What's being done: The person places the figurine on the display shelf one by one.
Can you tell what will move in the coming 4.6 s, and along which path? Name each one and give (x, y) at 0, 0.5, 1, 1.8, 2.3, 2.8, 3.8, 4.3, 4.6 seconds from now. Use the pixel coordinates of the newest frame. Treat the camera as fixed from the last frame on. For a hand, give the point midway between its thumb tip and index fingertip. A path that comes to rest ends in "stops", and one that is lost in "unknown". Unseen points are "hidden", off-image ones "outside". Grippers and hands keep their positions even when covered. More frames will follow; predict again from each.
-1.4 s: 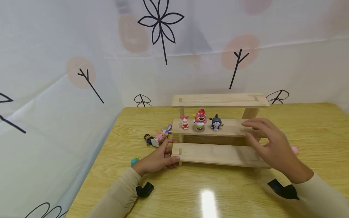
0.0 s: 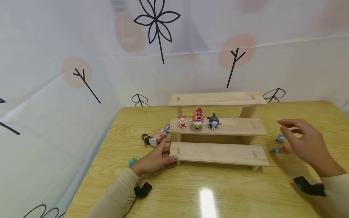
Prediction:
small light blue figurine: (280, 139) (280, 139) (280, 139) (280, 140) (279, 141) (278, 142) (278, 140) (281, 132) (280, 130)
right hand: (286, 125) (285, 130) (285, 134) (284, 138) (283, 139) (281, 140) (281, 139) (285, 133) (284, 130)

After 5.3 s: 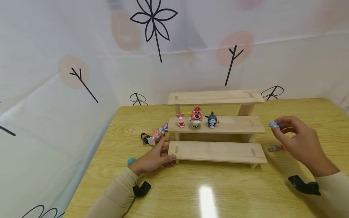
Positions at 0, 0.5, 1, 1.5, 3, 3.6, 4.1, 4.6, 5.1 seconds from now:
small light blue figurine: (274, 125) (270, 126) (258, 123) (242, 121) (227, 122) stops
right hand: (279, 125) (274, 124) (263, 124) (247, 122) (233, 125) (233, 123) (232, 123) (241, 117) (258, 120)

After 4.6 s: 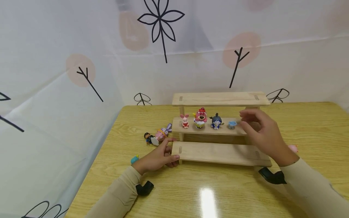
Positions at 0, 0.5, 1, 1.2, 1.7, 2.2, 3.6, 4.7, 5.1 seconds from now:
round pink figurine with orange spot: hidden hidden hidden (290, 149) (290, 149) (290, 149) (289, 137) (282, 132) (280, 130)
right hand: (246, 119) (263, 123) (281, 124) (285, 125) (287, 135) (289, 145) (290, 136) (283, 132) (282, 130)

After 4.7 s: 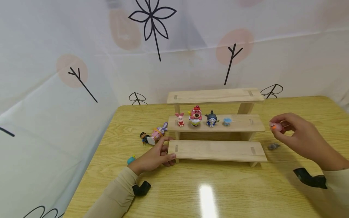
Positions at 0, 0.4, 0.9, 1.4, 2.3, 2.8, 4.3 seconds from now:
round pink figurine with orange spot: (276, 127) (275, 126) (266, 124) (253, 121) (241, 120) stops
right hand: (277, 128) (277, 126) (267, 123) (255, 121) (245, 120) (245, 120) (267, 121)

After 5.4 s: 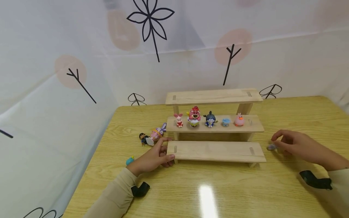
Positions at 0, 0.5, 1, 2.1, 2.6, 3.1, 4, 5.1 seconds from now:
small gray figurine: (272, 147) (273, 148) (269, 147) (269, 142) (272, 132) (274, 123) (257, 120) (255, 120)
right hand: (278, 142) (276, 148) (276, 148) (274, 143) (276, 133) (281, 122) (261, 122) (261, 121)

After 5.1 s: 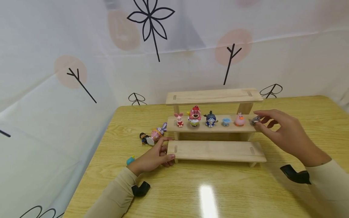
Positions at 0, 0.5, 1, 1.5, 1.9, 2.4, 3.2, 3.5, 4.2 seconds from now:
left hand: (179, 147) (179, 147) (179, 147) (179, 147) (179, 146) (179, 146) (164, 131) (161, 125) (164, 128)
right hand: (262, 121) (270, 121) (268, 137) (259, 151) (259, 150) (261, 153) stops

